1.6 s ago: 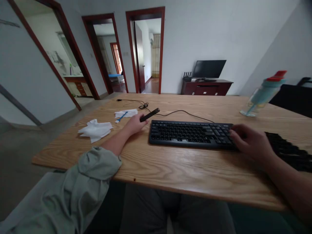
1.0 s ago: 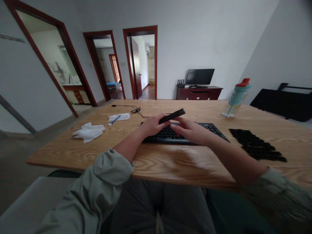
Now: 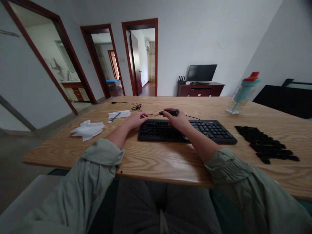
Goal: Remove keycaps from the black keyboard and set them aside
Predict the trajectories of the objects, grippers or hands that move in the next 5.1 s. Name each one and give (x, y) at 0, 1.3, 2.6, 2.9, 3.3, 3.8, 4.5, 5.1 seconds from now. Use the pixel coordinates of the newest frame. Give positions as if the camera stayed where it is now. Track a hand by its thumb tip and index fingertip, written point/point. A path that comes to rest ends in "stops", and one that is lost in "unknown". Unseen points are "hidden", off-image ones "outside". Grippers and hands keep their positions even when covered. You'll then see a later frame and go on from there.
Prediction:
black pen-shaped prying tool: (169, 112) (168, 117) (168, 117) (168, 117) (167, 116) stops
left hand: (147, 120)/(148, 119) (152, 122)/(151, 121) (152, 125)/(153, 125) stops
right hand: (163, 113)/(163, 112) (164, 113)/(163, 117) (164, 113)/(163, 118) (164, 113)/(163, 118) (162, 113)/(161, 116) (161, 115)/(160, 118) stops

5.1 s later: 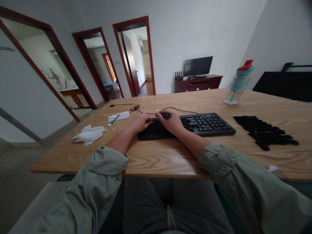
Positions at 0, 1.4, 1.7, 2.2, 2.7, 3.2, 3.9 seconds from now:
black pen-shaped prying tool: (163, 115) (164, 117) (165, 117) (165, 116) (164, 119) (164, 117) (159, 109)

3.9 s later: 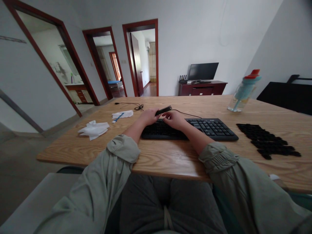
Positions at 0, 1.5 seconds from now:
black pen-shaped prying tool: (163, 110) (156, 107)
right hand: (163, 120)/(161, 118) (158, 124)/(155, 123)

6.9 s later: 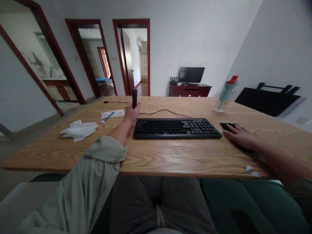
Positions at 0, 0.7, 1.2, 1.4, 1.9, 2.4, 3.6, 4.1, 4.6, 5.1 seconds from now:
black pen-shaped prying tool: (135, 99) (150, 107) (157, 112) (157, 113) (157, 114) (156, 114) (152, 113) (152, 112) (150, 110) (134, 103)
left hand: (140, 102)/(138, 109) (152, 112)/(151, 113) (148, 120)/(146, 116) (146, 123)/(145, 121) (144, 123)/(145, 122) (144, 124)/(146, 123) (150, 118)/(152, 112) (146, 117)/(148, 114) (145, 116)/(147, 114) (135, 111)/(136, 110)
right hand: (224, 129)/(227, 124) (165, 110)/(164, 107) (155, 110)/(156, 118) (154, 110)/(156, 117) (155, 110)/(156, 118) (154, 111)/(156, 118) (150, 116)/(147, 113) (151, 124)/(147, 122) stops

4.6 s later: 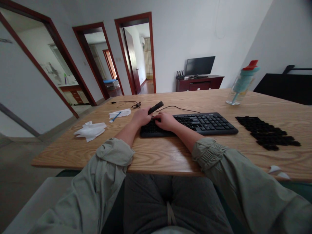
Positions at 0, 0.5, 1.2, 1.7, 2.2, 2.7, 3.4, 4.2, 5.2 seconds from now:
black pen-shaped prying tool: (156, 108) (139, 101) (136, 100) (140, 101) (140, 102) (150, 102) (164, 109) stops
small black keycap: hidden hidden (159, 124) (292, 138) (288, 146) hidden hidden hidden hidden
left hand: (151, 114)/(152, 112) (140, 109)/(141, 109) (140, 106)/(140, 106) (143, 107)/(142, 107) (143, 108)/(143, 107) (150, 108)/(150, 108) (152, 117)/(151, 114) (151, 114)/(146, 113) (150, 114)/(148, 112)
right hand: (156, 121)/(153, 119) (155, 122)/(153, 120) (156, 127)/(155, 124) (291, 142)/(291, 138) (284, 151)/(283, 149) (277, 127)/(274, 124) (172, 106)/(170, 106) (173, 110)/(172, 113) (174, 110)/(172, 113)

